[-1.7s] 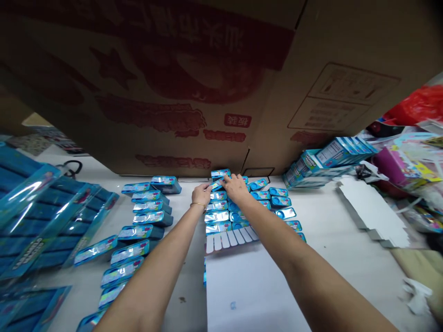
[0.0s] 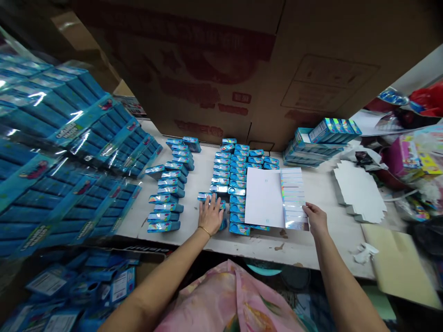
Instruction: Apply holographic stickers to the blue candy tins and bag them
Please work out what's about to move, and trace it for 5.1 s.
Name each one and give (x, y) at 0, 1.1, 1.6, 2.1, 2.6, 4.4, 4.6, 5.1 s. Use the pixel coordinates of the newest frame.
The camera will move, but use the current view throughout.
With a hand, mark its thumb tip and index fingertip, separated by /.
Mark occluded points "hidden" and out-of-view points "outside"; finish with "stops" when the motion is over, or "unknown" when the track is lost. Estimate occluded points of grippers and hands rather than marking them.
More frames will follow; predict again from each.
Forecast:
white sticker backing sheet: (276, 198) (274, 197) (274, 197) (274, 197) (274, 195) (256, 241) (249, 249) (259, 254)
blue candy tin: (216, 224) (194, 225) stops
blue candy tin: (206, 197) (185, 195) (194, 193) stops
blue candy tin: (227, 148) (227, 148) (227, 148) (224, 147) (226, 144) (209, 144) stops
left hand: (221, 209)/(220, 198) (208, 189)/(206, 174) (215, 171)/(219, 163) (221, 156)/(224, 145) (222, 158)/(231, 144) (333, 248)/(309, 221) (347, 282)/(322, 274) (304, 252)/(293, 253)
right hand: (302, 205)/(302, 203) (212, 189)/(218, 175) (203, 185)/(212, 173) (226, 164)/(224, 155) (249, 210)/(245, 196) outside/(305, 303) (294, 328)/(276, 299) (312, 263)/(303, 246)

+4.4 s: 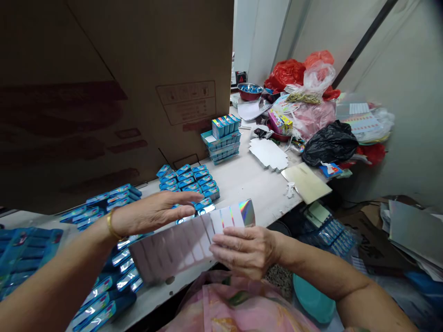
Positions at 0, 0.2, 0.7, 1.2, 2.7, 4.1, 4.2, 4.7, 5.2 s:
white sticker backing sheet: (190, 243) (189, 253) (209, 249) (249, 211) (251, 205) outside outside outside (343, 286)
left hand: (201, 210)/(202, 201) (227, 222)/(226, 228) (218, 222)/(219, 229) (238, 185)/(239, 185) (187, 246)/(183, 245) unknown
right hand: (229, 270)/(214, 256) (220, 279)/(205, 271) (227, 225)/(217, 218) (261, 207)/(255, 205) (202, 237)/(201, 237) outside outside outside (379, 262)/(379, 261)

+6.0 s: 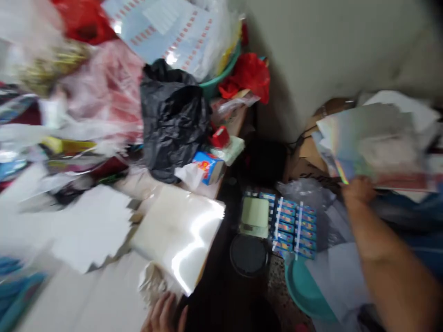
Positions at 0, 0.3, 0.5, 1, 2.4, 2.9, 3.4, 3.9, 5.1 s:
holographic sticker sheet: (374, 143) (370, 144) (369, 146) (377, 153) outside outside outside outside hidden
right hand: (340, 181)/(361, 178) (343, 179)/(355, 178) (346, 181)/(348, 181) (420, 161)/(414, 163) outside outside outside outside unknown

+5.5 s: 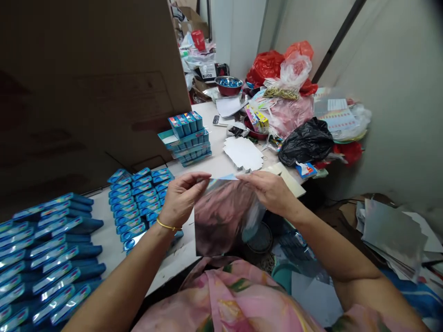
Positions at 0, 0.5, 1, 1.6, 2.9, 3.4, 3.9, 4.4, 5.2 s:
holographic sticker sheet: (225, 217) (232, 220) (231, 219) (226, 229) (213, 223) (207, 232) (210, 233) (242, 215) (230, 215)
left hand: (211, 182)/(210, 176) (185, 198)/(188, 190) (185, 205)/(191, 204) (200, 214)/(201, 216) (207, 208)/(205, 212) unknown
right hand: (248, 184)/(237, 177) (215, 197)/(222, 188) (218, 202)/(231, 199) (215, 209)/(229, 204) (232, 211)/(243, 195) (235, 197)/(236, 191) (237, 195)/(251, 198) (251, 176)/(253, 178) (242, 165)/(246, 167)

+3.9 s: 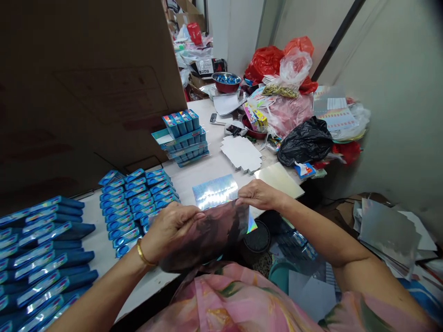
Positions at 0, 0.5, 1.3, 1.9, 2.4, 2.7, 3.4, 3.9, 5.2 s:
holographic sticker sheet: (208, 235) (240, 216) (227, 215) (217, 217) (208, 222) (204, 231) stops
right hand: (235, 201)/(250, 204) (249, 179)/(252, 181) (240, 165)/(244, 168) (185, 189)/(187, 191) (131, 215)/(140, 217) (126, 219)/(123, 218) (127, 220)/(127, 223) (95, 206)/(104, 208) (115, 185)/(114, 186)

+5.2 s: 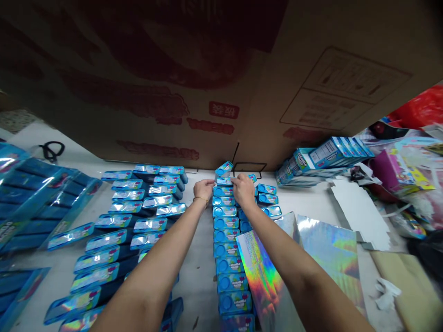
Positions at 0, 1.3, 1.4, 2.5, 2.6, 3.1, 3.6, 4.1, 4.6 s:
holographic sticker sheet: (270, 272) (274, 283) (273, 283) (268, 275) (268, 275) (268, 275) (275, 286) (279, 292) (279, 295)
left hand: (215, 184)/(215, 180) (245, 241)/(241, 234) (245, 241)/(241, 234) (218, 180)/(215, 181) (215, 175)/(214, 177) (217, 173)/(215, 174) (248, 238)/(245, 225) (249, 241)/(246, 233) (247, 232)/(245, 234)
right hand: (235, 182)/(230, 181) (250, 240)/(244, 232) (251, 241)/(245, 234) (232, 176)/(233, 181) (231, 172)/(231, 176) (232, 172)/(231, 170) (262, 226)/(256, 219) (259, 240)/(254, 232) (260, 240)/(251, 232)

